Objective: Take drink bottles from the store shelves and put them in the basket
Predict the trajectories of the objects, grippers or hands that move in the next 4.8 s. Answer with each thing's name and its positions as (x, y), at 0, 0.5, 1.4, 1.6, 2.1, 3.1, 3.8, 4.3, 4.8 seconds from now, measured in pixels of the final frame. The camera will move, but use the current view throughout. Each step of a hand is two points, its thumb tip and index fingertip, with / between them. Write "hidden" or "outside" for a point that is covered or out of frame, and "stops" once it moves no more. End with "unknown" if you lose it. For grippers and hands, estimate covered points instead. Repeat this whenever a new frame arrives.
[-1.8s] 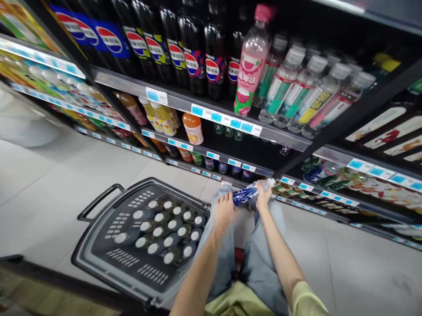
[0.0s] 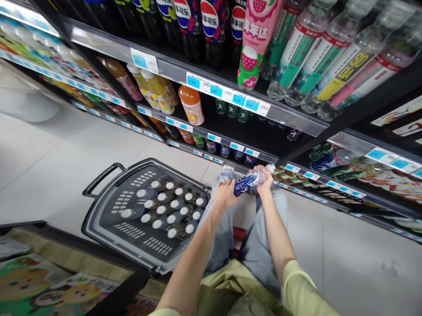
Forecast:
blue-label drink bottle with white cap: (251, 180) (250, 178) (259, 185) (258, 184) stops
left hand: (238, 196)/(236, 185) (237, 195)/(235, 184) (246, 204)/(243, 187) (246, 203)/(243, 187) (240, 205)/(237, 190) (245, 202)/(241, 186) (247, 202)/(243, 189) (242, 209)/(240, 192) (245, 208)/(241, 192)
right hand: (263, 168)/(260, 168) (260, 165)/(259, 164) (272, 169)/(269, 171) (271, 168)/(269, 171) (269, 166)/(266, 167) (265, 162)/(263, 164) (264, 162)/(262, 165) (269, 166)/(264, 167) (268, 165)/(264, 166)

